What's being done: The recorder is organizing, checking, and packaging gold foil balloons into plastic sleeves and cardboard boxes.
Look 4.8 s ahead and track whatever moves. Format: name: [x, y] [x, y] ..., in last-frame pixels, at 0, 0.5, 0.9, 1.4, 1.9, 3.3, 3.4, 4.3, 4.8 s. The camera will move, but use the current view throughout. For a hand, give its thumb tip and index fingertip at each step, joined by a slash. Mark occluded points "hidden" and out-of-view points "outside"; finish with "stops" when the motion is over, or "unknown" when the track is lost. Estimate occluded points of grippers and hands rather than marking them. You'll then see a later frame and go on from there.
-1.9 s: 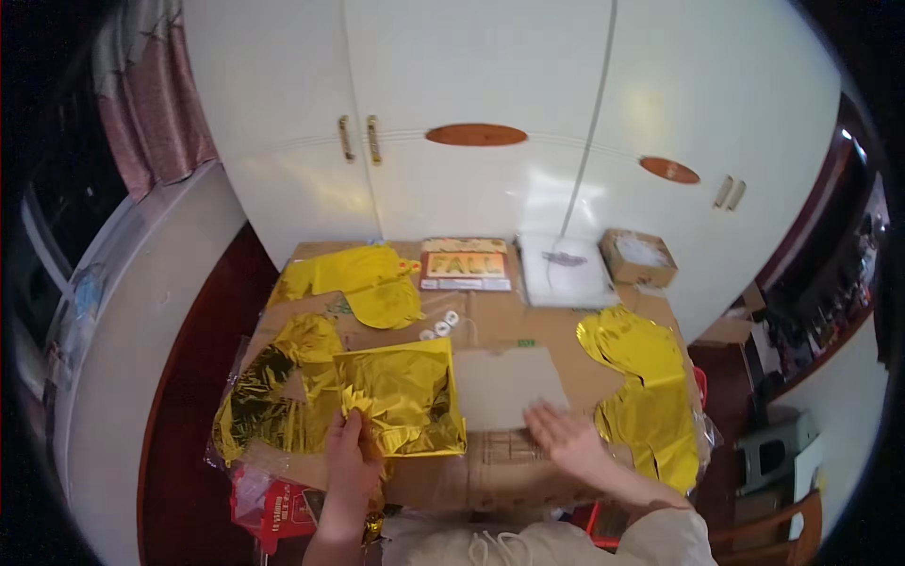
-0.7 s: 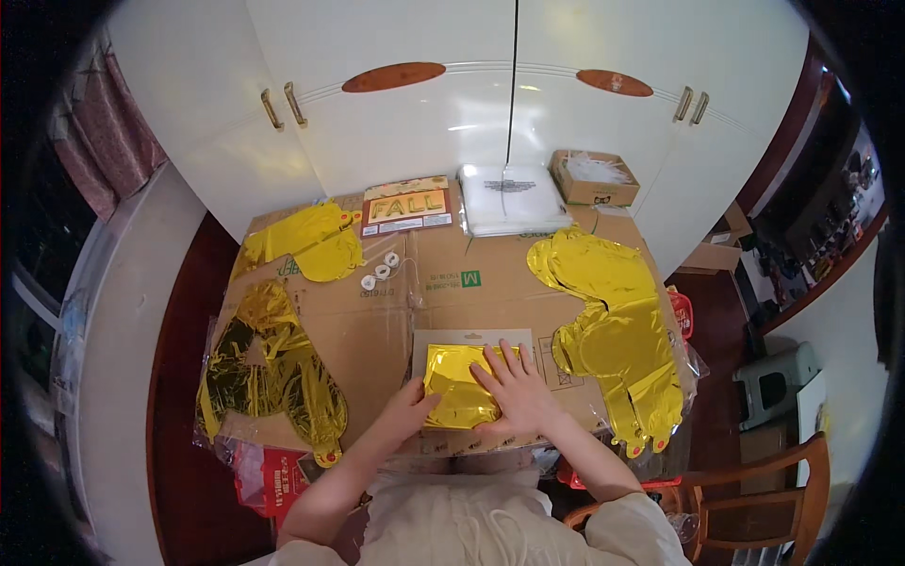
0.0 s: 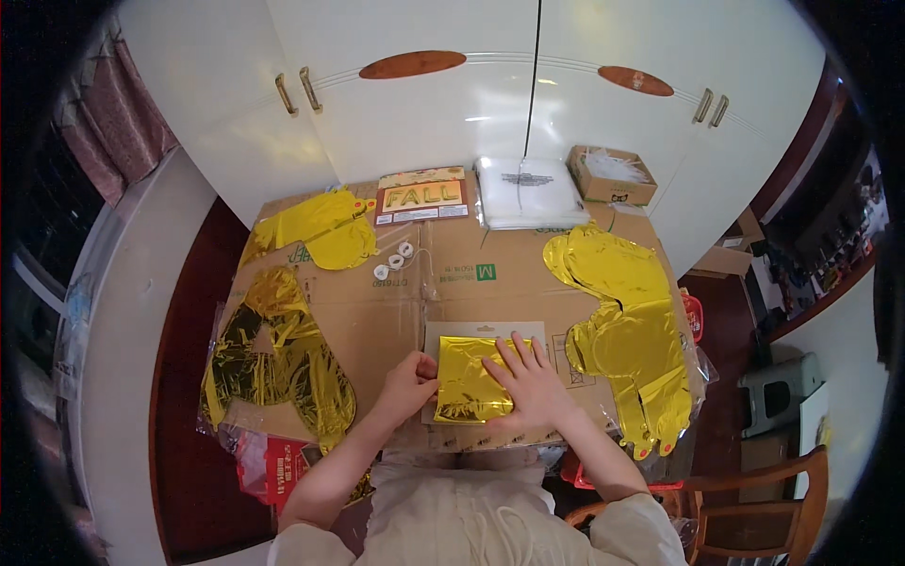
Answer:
folded gold foil balloon: [478, 378] [481, 378] [483, 379] [481, 380] [485, 380] [483, 378] [483, 378] [479, 413] [458, 418]
gray cardboard backing card: [484, 374] [484, 374] [484, 374] [484, 374] [484, 374] [484, 374] [484, 374] [471, 412] [447, 420]
left hand: [438, 380]/[434, 366] [478, 410]/[470, 353] [479, 415]/[467, 353] [455, 398]/[434, 328] [464, 422]/[469, 350] [456, 457]/[444, 417] [459, 466]/[455, 447] [479, 457]/[474, 465] [454, 463]/[454, 465]
right hand: [489, 421]/[490, 357] [490, 419]/[489, 359] [504, 424]/[500, 354] [515, 428]/[507, 350] unknown

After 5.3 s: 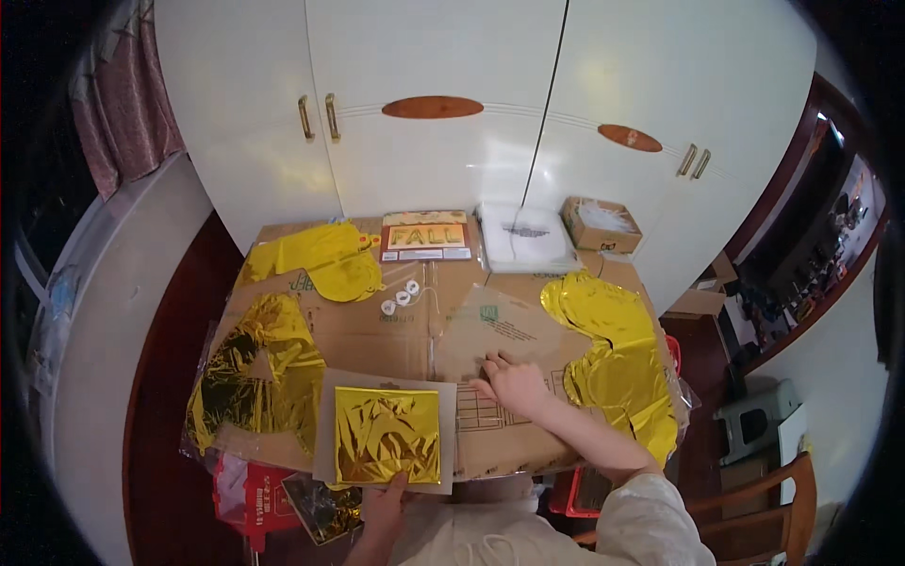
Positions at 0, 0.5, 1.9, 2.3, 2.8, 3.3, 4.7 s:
folded gold foil balloon: [387, 436] [420, 430] [444, 413] [445, 447] [450, 442] [453, 438] [456, 427]
gray cardboard backing card: [386, 432] [418, 428] [443, 410] [443, 442] [448, 438] [451, 435] [452, 422]
clear plastic sleeve with warning text: [498, 337] [494, 343] [453, 379] [446, 421] [449, 430] stops
left hand: [401, 473]/[400, 463] [432, 466]/[436, 462] [453, 452]/[458, 448] [448, 504]/[456, 503] [446, 488]/[454, 487] [445, 489]/[453, 491] [455, 511]/[454, 505]
right hand: [482, 379]/[488, 363] [491, 381]/[490, 372] [452, 439]/[442, 424] [456, 470]/[439, 454] [457, 478]/[446, 466] [457, 486]/[442, 466] [488, 474]/[482, 454]

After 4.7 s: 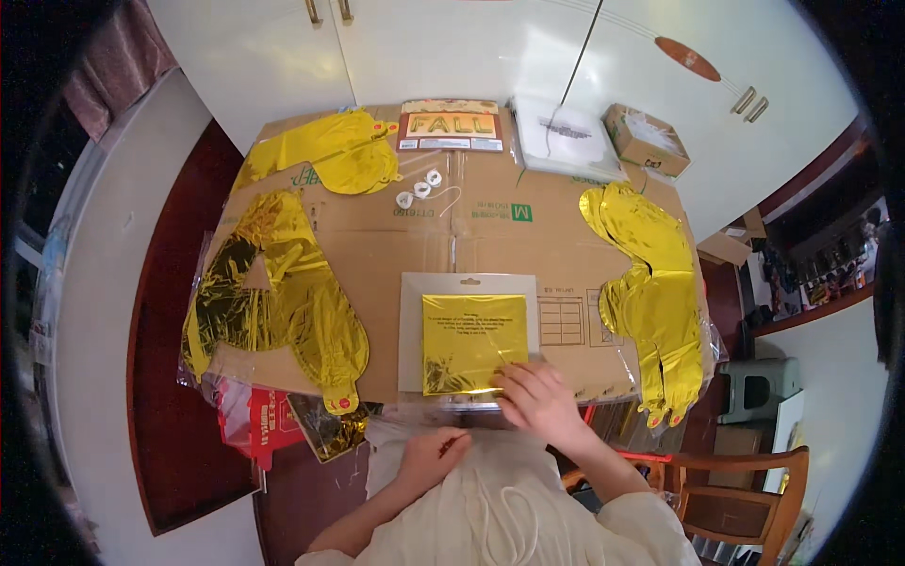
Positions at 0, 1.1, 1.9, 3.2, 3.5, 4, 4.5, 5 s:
left hand: [465, 440]/[465, 433] [446, 420]/[437, 383] [447, 395]/[455, 372] [455, 378]/[461, 348] [473, 365]/[478, 323] [477, 372]/[479, 326] [481, 383]/[474, 322] [475, 373]/[465, 318]
right hand: [506, 401]/[503, 378] [529, 396]/[520, 380] [508, 395]/[495, 380] [507, 399]/[496, 383] [512, 399]/[503, 381] [524, 401]/[519, 383] [526, 400]/[519, 385] [472, 350]/[485, 299]

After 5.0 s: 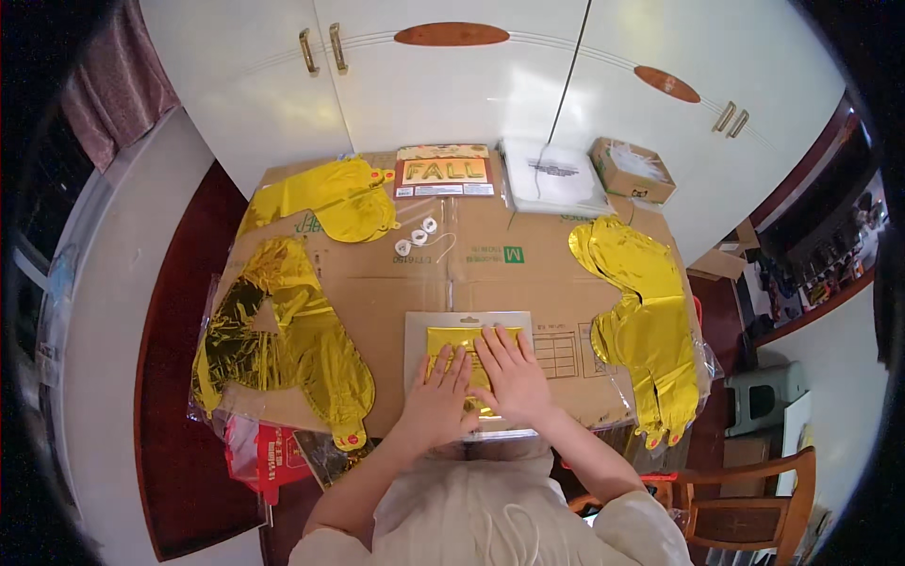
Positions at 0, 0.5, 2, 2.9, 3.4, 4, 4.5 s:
folded gold foil balloon: [471, 368] [508, 355] [518, 350] stops
gray cardboard backing card: [468, 364] [504, 350] [514, 346] stops
clear plastic sleeve with warning text: [468, 372] [501, 359] [511, 352] stops
small white ribbon roll: [403, 246] [403, 246] [443, 387] [464, 443] [469, 440] [474, 456] [466, 418]
left hand: [476, 409]/[464, 358] [460, 318]/[454, 294] [441, 386]/[438, 379] [450, 442]/[448, 436] [458, 438]/[458, 435] [463, 441]/[461, 439] [462, 426]/[459, 424]
right hand: [472, 388]/[482, 339] [501, 367]/[524, 326] [457, 419]/[451, 409] [470, 416]/[470, 414] [471, 436]/[467, 430] [474, 437]/[473, 434] [472, 443]/[471, 436]

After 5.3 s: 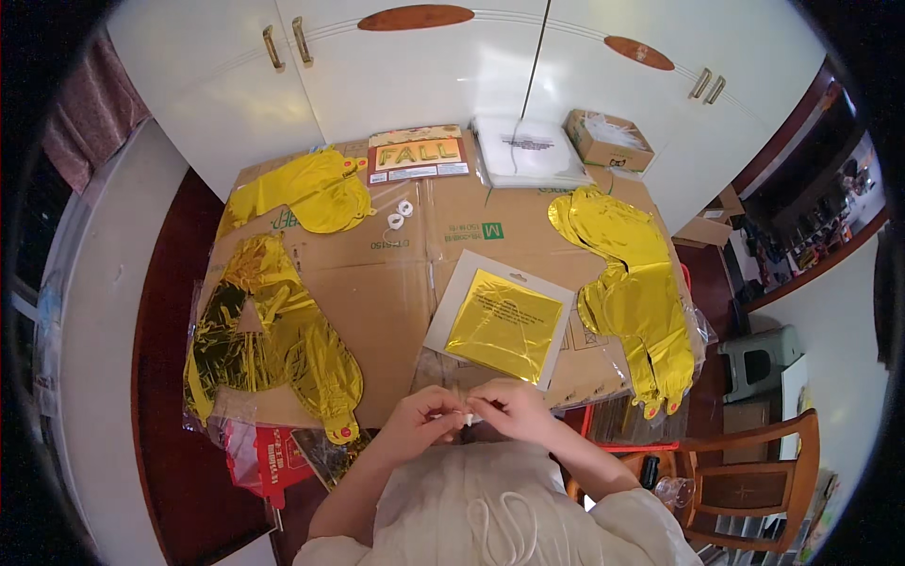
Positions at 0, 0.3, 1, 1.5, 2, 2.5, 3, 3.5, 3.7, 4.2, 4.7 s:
small white ribbon roll: [468, 419] [457, 378] [475, 359] [482, 359] hidden hidden hidden hidden hidden hidden hidden
left hand: [459, 412]/[464, 409] [452, 384]/[450, 379] [468, 373]/[468, 369] [481, 383]/[481, 366] [500, 394]/[491, 366] [510, 385]/[496, 343] [469, 392]/[464, 363] [485, 355]/[490, 308] [484, 360]/[485, 309] [488, 362]/[475, 304] [487, 350]/[481, 298]
right hand: [474, 406]/[471, 397] [493, 370]/[499, 346] [504, 364]/[502, 346] [503, 360]/[504, 344] [499, 361]/[501, 345] [496, 371]/[497, 351] [497, 370]/[498, 349] [491, 358]/[499, 317] [488, 367]/[497, 318] [495, 369]/[501, 307] [494, 360]/[502, 297]

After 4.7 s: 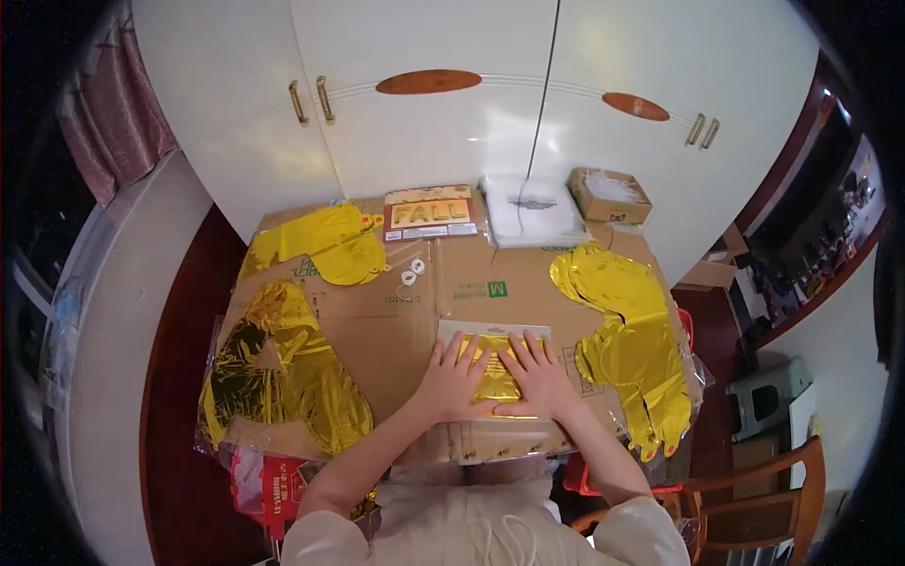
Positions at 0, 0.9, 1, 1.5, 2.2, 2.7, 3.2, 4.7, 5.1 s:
left hand: [490, 399]/[485, 351] [394, 303]/[388, 305] [407, 367]/[400, 367] [447, 427]/[440, 425] [447, 413]/[441, 417] [443, 419]/[438, 402] [442, 399]/[441, 378] [544, 434]/[554, 420] [552, 427]/[559, 415]
right hand: [495, 408]/[505, 350] [475, 419]/[470, 397] [474, 418]/[468, 396] [470, 411]/[465, 394] [469, 414]/[465, 396] [477, 419]/[467, 402] [481, 419]/[469, 402] [549, 406]/[541, 392] [553, 408]/[542, 391]

